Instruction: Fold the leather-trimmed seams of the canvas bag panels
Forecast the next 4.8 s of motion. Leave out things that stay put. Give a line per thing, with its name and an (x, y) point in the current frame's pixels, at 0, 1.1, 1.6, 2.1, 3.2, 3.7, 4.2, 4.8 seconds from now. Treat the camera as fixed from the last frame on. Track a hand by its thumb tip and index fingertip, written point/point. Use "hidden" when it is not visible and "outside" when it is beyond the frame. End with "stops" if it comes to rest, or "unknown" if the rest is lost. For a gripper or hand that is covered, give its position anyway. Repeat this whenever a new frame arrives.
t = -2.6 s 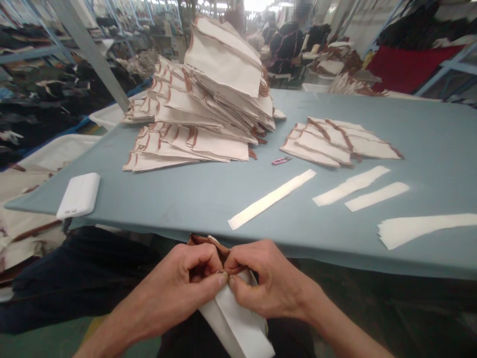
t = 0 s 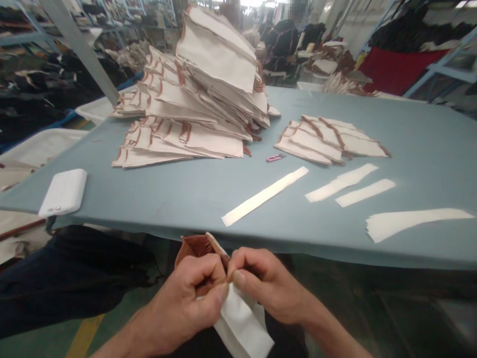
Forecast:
cream canvas bag with brown leather trim: (233, 303) (235, 309) (229, 324) (245, 309) (239, 305) (235, 305) (226, 308) (225, 308)
left hand: (227, 281)/(204, 300) (233, 291)/(209, 308) unknown
right hand: (231, 278)/(235, 289) (243, 286)/(250, 305) (278, 312)/(259, 314) (269, 274)/(272, 292) (240, 298)/(263, 285) (242, 280)/(260, 286) (245, 269)/(251, 284) (240, 266)/(241, 279)

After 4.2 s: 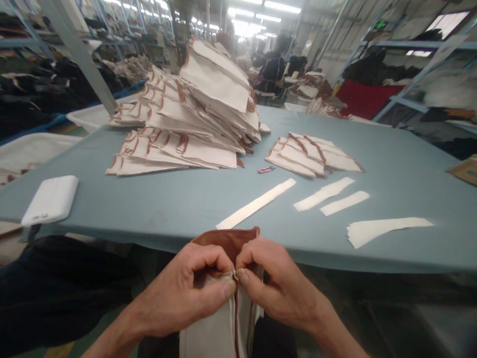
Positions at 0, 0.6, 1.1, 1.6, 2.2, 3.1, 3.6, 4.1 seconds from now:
cream canvas bag with brown leather trim: (224, 306) (223, 306) (218, 305) (209, 307) (211, 307) (211, 313) (208, 314) (210, 307)
left hand: (232, 281)/(222, 295) (225, 273)/(219, 288) (219, 273)/(218, 295) (220, 281)/(214, 302) (211, 268)/(210, 284) (225, 282)/(211, 300) (203, 278)/(211, 291) (211, 266)/(218, 283)
right hand: (241, 270)/(246, 284) (237, 267)/(237, 279) (235, 267)/(236, 286) (237, 274)/(235, 286) (232, 260)/(233, 274) (230, 284)/(237, 288) (228, 277)/(228, 287) (231, 275)/(230, 279)

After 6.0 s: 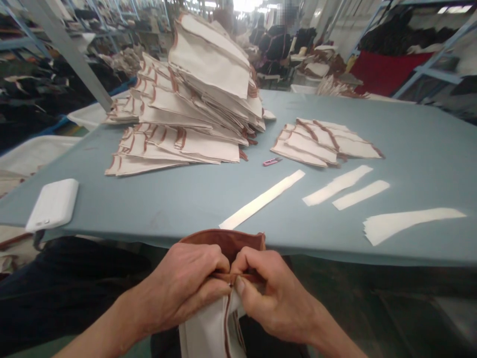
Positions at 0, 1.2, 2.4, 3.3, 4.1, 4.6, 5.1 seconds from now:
cream canvas bag with brown leather trim: (218, 303) (243, 305) (251, 327) (238, 312) (228, 320) (227, 320) (231, 317)
left hand: (230, 275)/(217, 290) (194, 258)/(182, 282) (230, 288)/(233, 300) (233, 282)/(228, 293) (223, 284)/(219, 298) (226, 288)/(223, 308) (226, 281)/(223, 300)
right hand: (241, 286)/(242, 293) (273, 305)/(303, 311) (261, 291)/(272, 311) (251, 276)/(257, 288) (244, 285)/(245, 293) (246, 284)/(249, 299) (248, 271)/(245, 287)

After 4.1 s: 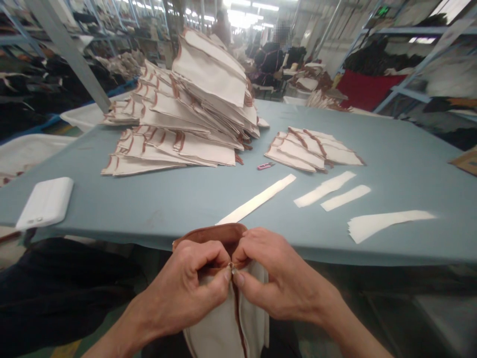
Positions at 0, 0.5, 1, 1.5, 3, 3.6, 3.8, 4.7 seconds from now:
cream canvas bag with brown leather trim: (226, 303) (225, 303) (228, 301) (227, 308) (220, 313) (225, 310) (225, 310) (217, 309)
left hand: (221, 272)/(217, 285) (224, 275)/(221, 294) (224, 270)/(221, 287) (218, 271)/(220, 284) (216, 266)/(226, 277) (211, 272)/(228, 273) (209, 272)/(226, 281) (216, 274)/(207, 287)
right hand: (240, 273)/(242, 278) (242, 271)/(245, 283) (244, 259)/(242, 274) (244, 263)/(239, 270) (233, 272)/(236, 276) (236, 274)/(237, 276) (234, 276)/(237, 280) (234, 276)/(231, 284)

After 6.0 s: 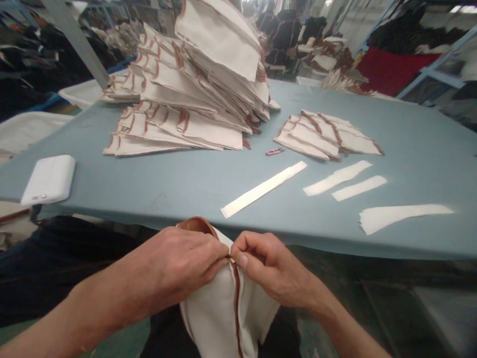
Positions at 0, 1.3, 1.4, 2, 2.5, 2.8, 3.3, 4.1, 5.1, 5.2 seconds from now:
right hand: (233, 258)/(240, 269) (230, 255)/(234, 267) (230, 254)/(238, 267) (231, 259)/(232, 269) (234, 257)/(237, 263) (237, 262)/(237, 268) (232, 262)/(234, 269) (238, 262)/(241, 264) (243, 278)/(251, 291) (242, 290)/(248, 299)

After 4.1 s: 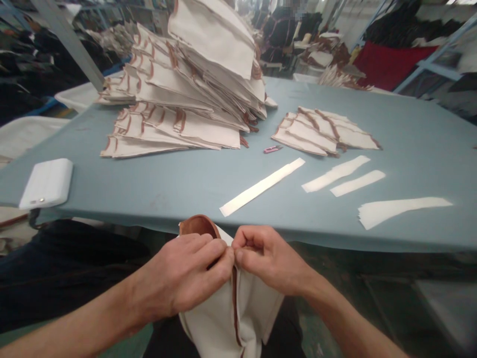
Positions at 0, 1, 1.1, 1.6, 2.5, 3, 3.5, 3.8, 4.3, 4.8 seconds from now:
cream canvas bag with brown leather trim: (227, 293) (222, 294) (221, 293) (216, 294) (235, 278) (253, 279) (253, 273) (254, 271) (244, 279) (242, 284)
left hand: (221, 262)/(233, 260) (237, 275)/(215, 293) (244, 281)/(215, 297) (223, 264)/(211, 285) (213, 245)/(183, 266) (239, 248)/(242, 260) (246, 238)/(243, 250) (248, 238)/(241, 251) (230, 244)/(229, 257) (231, 252)/(233, 270)
right hand: (235, 260)/(239, 262) (240, 275)/(248, 288) (238, 287)/(245, 296) (241, 268)/(238, 283) (279, 245)/(286, 252) (268, 244)/(279, 251) (260, 242)/(274, 239) (251, 240)/(268, 242) (248, 243)/(258, 244) (246, 249)/(246, 247)

